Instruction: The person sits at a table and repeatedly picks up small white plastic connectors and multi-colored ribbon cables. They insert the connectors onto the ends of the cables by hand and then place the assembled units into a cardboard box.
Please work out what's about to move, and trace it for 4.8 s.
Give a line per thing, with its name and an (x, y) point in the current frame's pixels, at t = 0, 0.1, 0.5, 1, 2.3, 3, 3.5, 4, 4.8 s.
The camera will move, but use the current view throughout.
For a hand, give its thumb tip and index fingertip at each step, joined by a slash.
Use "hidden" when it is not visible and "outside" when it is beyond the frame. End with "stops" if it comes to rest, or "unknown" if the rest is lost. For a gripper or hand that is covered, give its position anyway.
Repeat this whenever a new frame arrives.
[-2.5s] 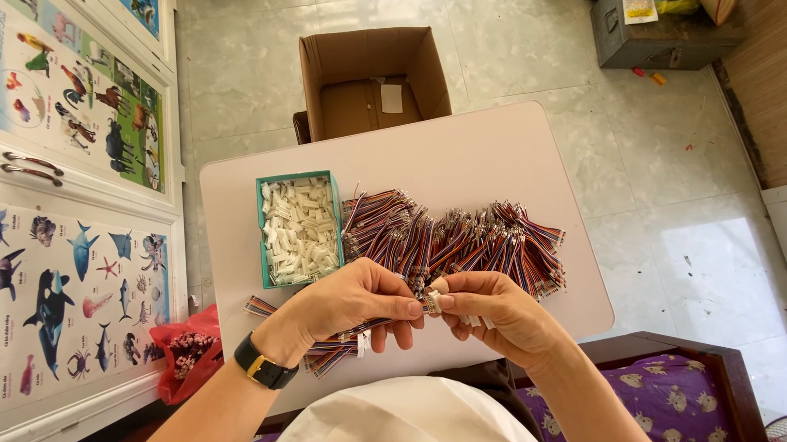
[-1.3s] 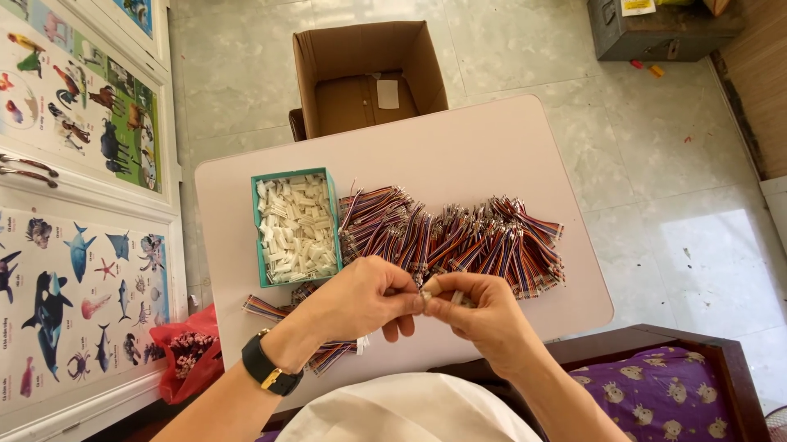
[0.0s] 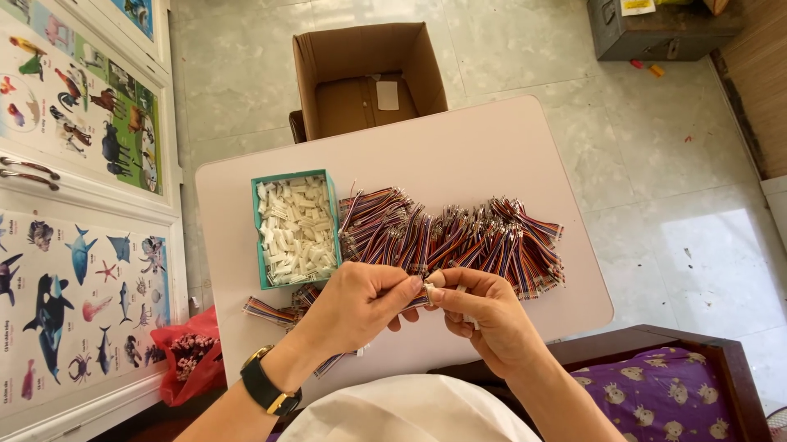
multi-colored ribbon cable: (414, 302) (415, 303) (414, 309) (414, 295) (348, 327) hidden hidden hidden hidden
small white plastic connector: (429, 291) (429, 291) (426, 295) (425, 291) (371, 324) hidden hidden hidden hidden
multi-colored ribbon cable: hidden hidden hidden hidden hidden (422, 255) (411, 278) (411, 325) (398, 319)
left hand: (419, 289)/(415, 314) (417, 296)/(417, 317) (420, 298)/(417, 321) (414, 301)/(410, 322) (364, 328)/(355, 328) (424, 283)/(419, 294) (415, 262)/(427, 257) (436, 301)/(447, 309) (434, 305)/(441, 317)
right hand: (437, 292)/(432, 286) (438, 293)/(433, 287) (434, 298)/(429, 291) (430, 299)/(425, 285) (446, 291)/(438, 301) (435, 285)/(434, 293) (420, 306)/(421, 317) (440, 271)/(429, 280) (448, 293)/(438, 286)

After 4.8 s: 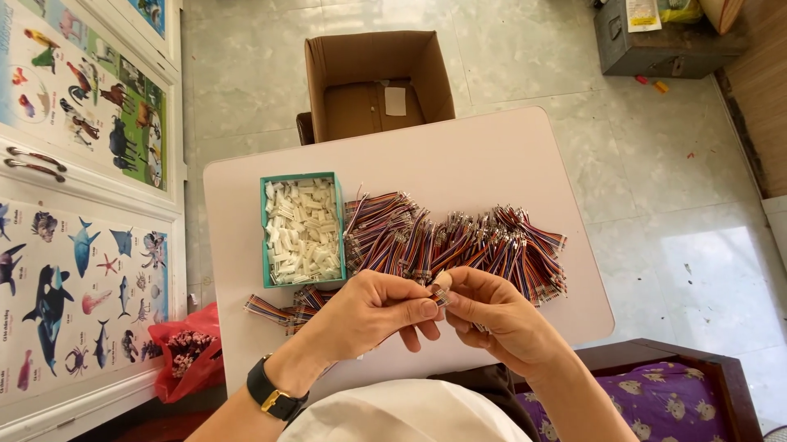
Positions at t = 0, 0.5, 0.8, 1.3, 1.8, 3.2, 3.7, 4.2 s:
multi-colored ribbon cable: (400, 322) (375, 329) (379, 327) (379, 323) (382, 322) (407, 299) (402, 290) (397, 290)
small white plastic connector: (443, 295) (443, 300) (440, 301) (437, 296) (434, 301) (425, 300) (428, 291) (421, 292)
left hand: (436, 308)/(443, 321) (428, 311)/(427, 328) (428, 312)/(424, 327) (424, 308)/(421, 325) (422, 316)/(420, 325) (407, 301)/(397, 322) (411, 298)/(396, 302) (406, 298)/(391, 311)
right hand: (450, 297)/(439, 290) (456, 298)/(436, 290) (452, 298)/(434, 287) (451, 296)/(434, 285) (448, 299)/(432, 288) (431, 304)/(425, 293) (434, 298)/(429, 284) (425, 298)/(422, 286)

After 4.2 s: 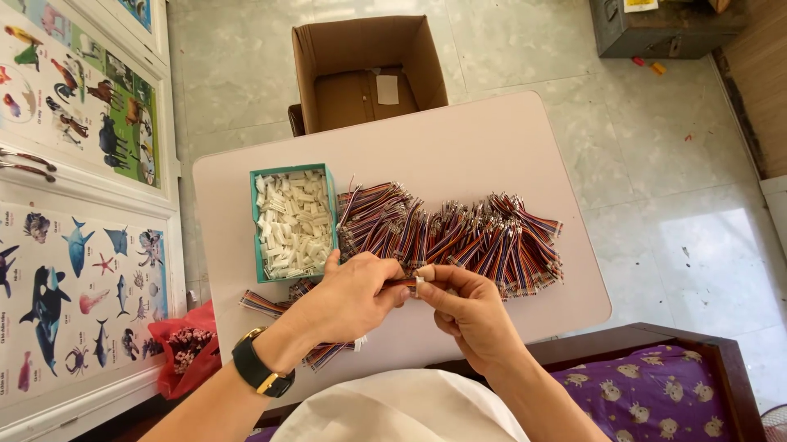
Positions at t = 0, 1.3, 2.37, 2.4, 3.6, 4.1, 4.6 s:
multi-colored ribbon cable: hidden (408, 268) (405, 279) (407, 282) (386, 320) (382, 333) (393, 323)
left hand: (405, 291)/(390, 304) (403, 290)/(428, 280) (400, 251)/(417, 247) (404, 254)/(421, 248) (414, 290)/(425, 291) (414, 309)/(423, 320) (418, 322)/(425, 333)
right hand: (424, 290)/(421, 278) (422, 301)/(413, 307) (415, 316)/(395, 326) (415, 323)/(394, 330) (456, 262)/(431, 249) (448, 302)/(426, 285) (437, 312)/(422, 297)

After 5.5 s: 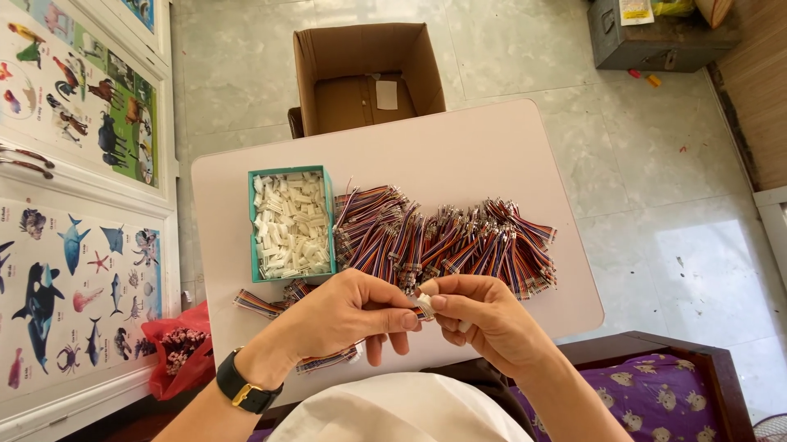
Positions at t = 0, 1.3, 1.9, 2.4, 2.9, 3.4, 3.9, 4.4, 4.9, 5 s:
multi-colored ribbon cable: (393, 309) (402, 309) (387, 321) (400, 304) (401, 297) (408, 296) hidden hidden hidden hidden
small white plastic connector: (425, 306) (427, 305) (423, 297) (420, 294) (413, 294) (417, 290) hidden hidden hidden hidden
multi-colored ribbon cable: hidden hidden hidden hidden hidden hidden (438, 265) (434, 244) (424, 267) (419, 274)
left hand: (414, 322)/(416, 334) (415, 317)/(414, 329) (414, 306)/(420, 324) (407, 304)/(411, 325) (401, 303)/(393, 320) (401, 299)/(408, 288) (420, 272)/(401, 274) (428, 275)/(425, 275) (432, 271)/(442, 268) (424, 256)/(435, 251)
right hand: (438, 301)/(424, 293) (435, 304)/(430, 299) (430, 304)/(425, 291) (427, 301)/(423, 288) (416, 301)/(412, 293) (423, 295)/(419, 291) (440, 288)/(433, 300) (440, 261)/(440, 279) (434, 300)/(429, 307) (429, 304)/(423, 313)

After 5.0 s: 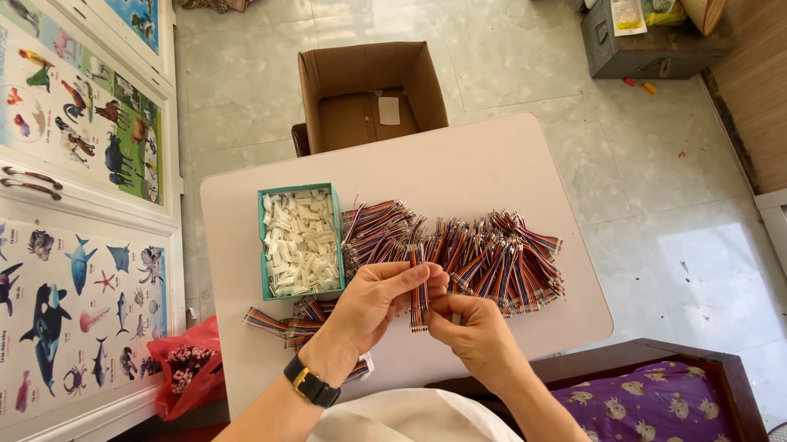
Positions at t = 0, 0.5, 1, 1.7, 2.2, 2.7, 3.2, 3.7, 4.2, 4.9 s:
multi-colored ribbon cable: (418, 290) (414, 323) (409, 329) (396, 351) (378, 353) (382, 344) (376, 343) (374, 340) (416, 306) (398, 316)
small white plastic connector: hidden hidden hidden (431, 295) (437, 317) (439, 318) (438, 317) (433, 316) (430, 306) (416, 320)
left hand: (423, 272)/(434, 267) (442, 312)/(448, 322) (433, 293)/(445, 302) (436, 336)/(437, 345) (432, 340)/(430, 351) (428, 334)/(424, 351) (428, 336)/(421, 345) (425, 331)/(422, 340) (419, 319)/(418, 336) (405, 329)/(400, 347)
right hand: (429, 319)/(423, 328) (455, 280)/(438, 290) (454, 275)/(428, 278) (441, 300)/(422, 294) (447, 318)/(437, 310) (451, 316)/(438, 306) (451, 316)/(436, 307) (444, 317)/(435, 308) (434, 315)/(429, 304) (415, 332)/(411, 319)

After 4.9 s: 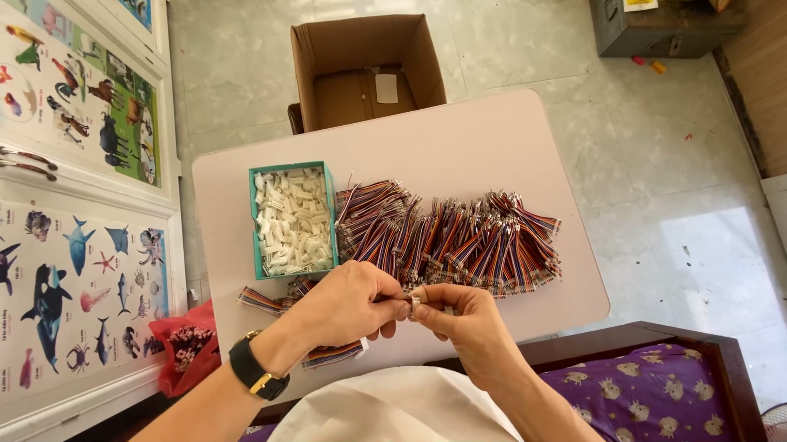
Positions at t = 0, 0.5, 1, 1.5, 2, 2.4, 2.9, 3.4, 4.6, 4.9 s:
multi-colored ribbon cable: hidden (457, 265) (473, 260) (469, 263) (436, 270) (426, 309) (420, 310) (396, 327) stops
left hand: (402, 311)/(397, 329) (406, 281)/(404, 281) (467, 287)/(448, 278) (438, 251)/(463, 273) (444, 280)/(457, 280) (443, 288)/(457, 286) (445, 283)/(456, 289) (426, 310)/(433, 316) (422, 325)/(432, 330) (428, 325)/(433, 334)
right hand: (413, 315)/(410, 301) (454, 288)/(452, 295) (470, 283)/(460, 294) (484, 280)/(475, 296) (444, 303)/(447, 313) (471, 268)/(452, 269) (457, 262)/(446, 273) (452, 293)/(437, 284) (441, 317)/(431, 306) (443, 319)/(437, 310)

